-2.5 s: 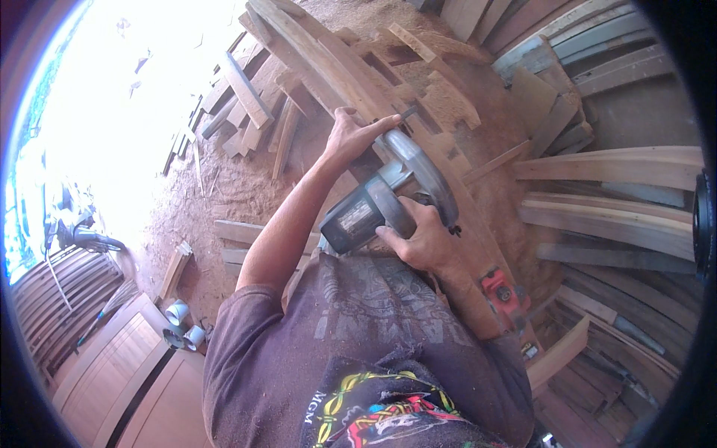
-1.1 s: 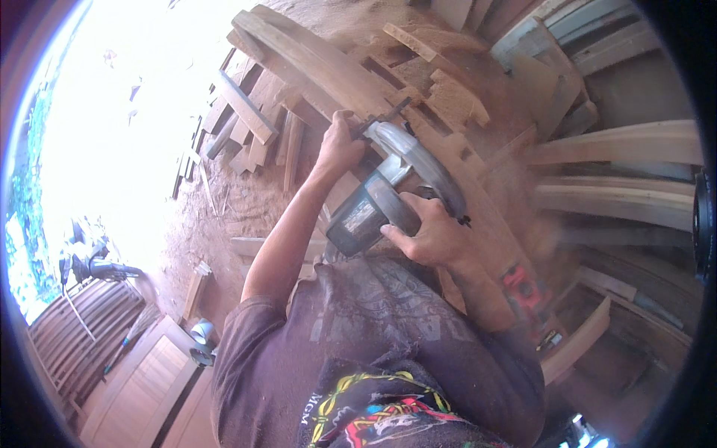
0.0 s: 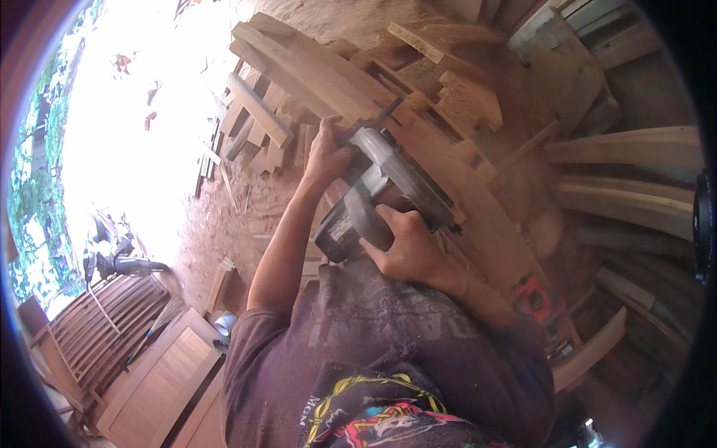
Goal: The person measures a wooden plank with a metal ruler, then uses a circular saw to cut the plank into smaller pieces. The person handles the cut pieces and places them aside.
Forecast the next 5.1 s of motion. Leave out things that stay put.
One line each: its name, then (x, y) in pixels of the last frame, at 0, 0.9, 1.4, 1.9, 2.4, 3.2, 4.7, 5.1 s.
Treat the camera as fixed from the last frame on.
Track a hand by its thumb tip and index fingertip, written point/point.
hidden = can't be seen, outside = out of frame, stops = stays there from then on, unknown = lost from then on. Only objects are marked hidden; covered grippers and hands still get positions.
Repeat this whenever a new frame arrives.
circular saw with wooden guide fence: (381, 193) (374, 188) (378, 182) (374, 180) (368, 174) (359, 167) (346, 151) (342, 149)
left hand: (350, 149)/(339, 118) (347, 143)/(337, 116) (356, 137)/(340, 112) (347, 137)/(336, 110) (345, 132)/(334, 105) (337, 128)/(327, 100) (322, 113)/(314, 88) (320, 110)/(310, 85)
right hand: (365, 241)/(374, 225) (362, 237)/(367, 217) (365, 233)/(368, 212) (362, 230)/(365, 210) (357, 224)/(362, 209) (347, 217)/(351, 202) (329, 197)/(330, 179) (324, 193)/(324, 175)

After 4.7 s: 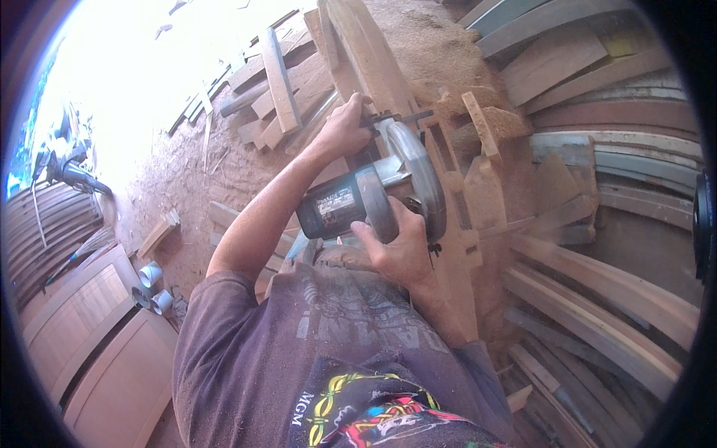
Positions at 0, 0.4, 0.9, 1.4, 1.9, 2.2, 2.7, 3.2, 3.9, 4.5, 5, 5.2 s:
circular saw with wooden guide fence: (379, 183) (377, 179) (374, 173) (370, 164) (367, 157) (366, 154) (361, 151) (357, 140) (346, 121) (342, 110) (339, 101) (338, 99)
left hand: (364, 131)/(366, 102) (363, 127)/(364, 98) (360, 122)/(362, 93) (363, 115)/(358, 87) (361, 110)/(356, 82) (359, 107)/(355, 80) (357, 104)/(352, 77) (350, 98)/(351, 72) (340, 86)/(344, 63) (338, 79)/(340, 56) (335, 71)/(337, 50) (332, 71)/(335, 49)
right hand: (360, 225)/(364, 208) (358, 220)/(362, 203) (354, 213)/(358, 196) (347, 205)/(358, 191) (342, 198)/(353, 183) (343, 194)/(349, 176) (340, 188)/(347, 174) (332, 172)/(344, 157) (319, 151)/(335, 138) (313, 134)/(328, 124) (311, 123)/(324, 111) (309, 121)/(322, 109)

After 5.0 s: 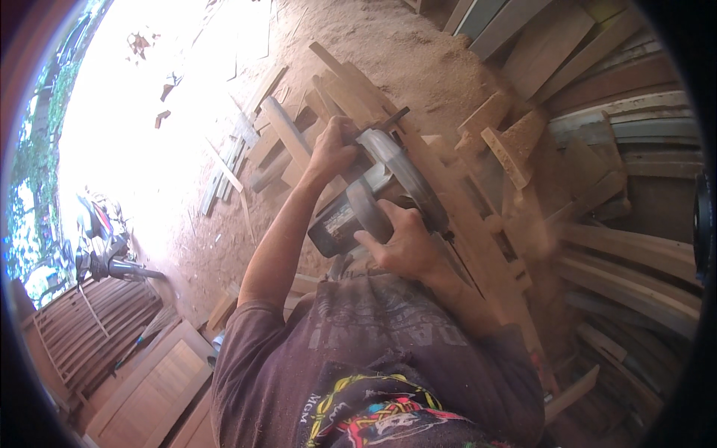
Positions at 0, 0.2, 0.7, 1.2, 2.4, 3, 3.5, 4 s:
circular saw with wooden guide fence: (373, 187) (371, 183) (365, 176) (358, 168) (332, 147) (324, 137) (316, 129) (309, 122)
left hand: (355, 147)/(348, 121) (352, 146)/(345, 120) (346, 140)/(341, 115) (343, 133)/(336, 109) (322, 117)/(322, 94) (312, 106)/(320, 92) (312, 101)/(314, 86) (308, 95)/(310, 83)
right hand: (360, 233)/(367, 215) (358, 230)/(365, 212) (350, 222)/(357, 202) (341, 212)/(348, 193) (310, 186)/(323, 167) (300, 175)/(311, 165) (289, 170)/(304, 156) (282, 162)/(298, 155)

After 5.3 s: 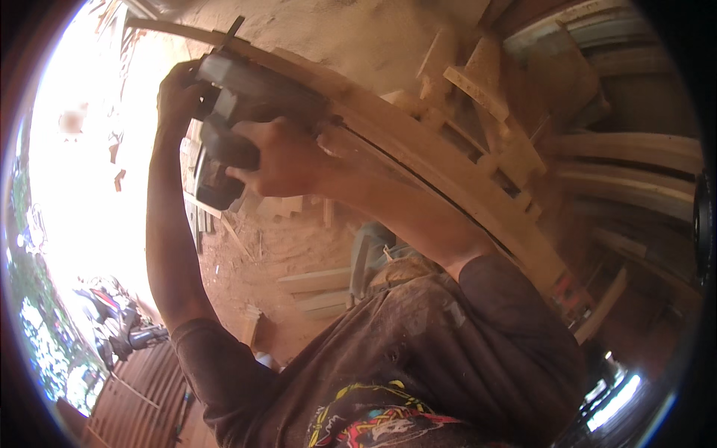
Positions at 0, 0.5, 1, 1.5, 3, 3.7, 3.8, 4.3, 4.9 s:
circular saw with wooden guide fence: (237, 118) (293, 259) (394, 311) (381, 278) (315, 261) stops
long pale wooden plank: (394, 143) (394, 143) (394, 143) (394, 143) (394, 143) (433, 186) (443, 194) (468, 220) (458, 362)
pale wooden offcut board: (375, 166) (375, 166) (375, 166) (375, 166) (375, 166) (375, 166) (375, 166) (375, 166) (365, 221)
left hand: (209, 82)/(205, 64) (231, 226)/(195, 202) (367, 297)/(356, 294) (435, 280)/(415, 285) (417, 281)/(401, 287) (399, 278)/(383, 280) (403, 275)/(387, 275) (399, 275)/(385, 276) (446, 304)/(441, 278)
right hand: (231, 169)/(236, 142) (334, 308)/(318, 295) (399, 319)/(391, 307) (382, 287)/(380, 274) (386, 241)/(385, 234) (466, 219)/(471, 178) (478, 223)/(484, 185) (491, 231)/(493, 191) (414, 266)/(399, 248)

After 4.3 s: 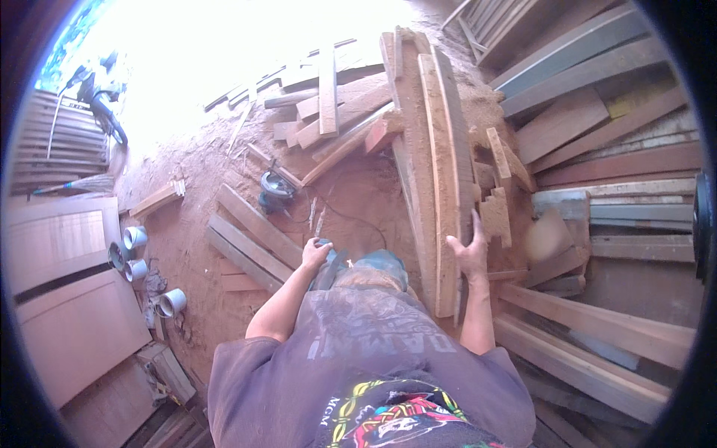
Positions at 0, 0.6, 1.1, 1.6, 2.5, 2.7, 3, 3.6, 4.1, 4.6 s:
long pale wooden plank: (457, 174) (407, 186) (407, 186) (426, 234) (449, 301) (446, 307) (437, 307) (417, 342) (396, 323) (419, 330)
pale wooden offcut board: (438, 179) (385, 135) (283, 163) (260, 136) stops
left hand: (332, 245)/(318, 239) (376, 249)/(385, 234) (292, 200)/(296, 190) (329, 233)/(328, 224) (407, 312)/(407, 306) (407, 312)/(406, 308) (396, 326)/(392, 316) (393, 341)/(390, 322) (388, 298)/(388, 283) (399, 272)/(403, 267)
right hand: (450, 239)/(473, 211) (387, 183)/(385, 168) (385, 274)/(390, 270) (412, 284)/(455, 275) (409, 325)/(425, 320) (406, 327)/(411, 311) (404, 316)/(401, 307) (408, 313)/(390, 306) (381, 326)/(390, 320) (378, 357)/(379, 353)

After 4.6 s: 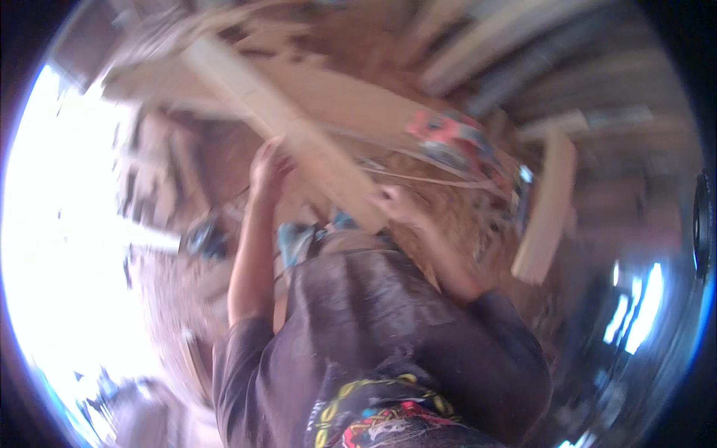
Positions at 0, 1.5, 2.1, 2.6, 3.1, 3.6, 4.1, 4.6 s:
long pale wooden plank: (286, 129) (558, 205) (555, 204) (566, 208) (557, 199) (554, 205) (554, 211) (555, 204)
left hand: (275, 142)/(278, 138) (529, 183)/(526, 171) (523, 188)/(521, 178) (538, 198)/(537, 188) (526, 198)/(525, 185) (530, 196)/(523, 190) stops
right hand: (365, 199)/(367, 197) (497, 274)/(490, 279) (493, 274)/(490, 273) (511, 277)/(504, 275) (515, 278)/(505, 276) (507, 280)/(496, 280) (500, 272)/(499, 280) (502, 273)/(500, 282)

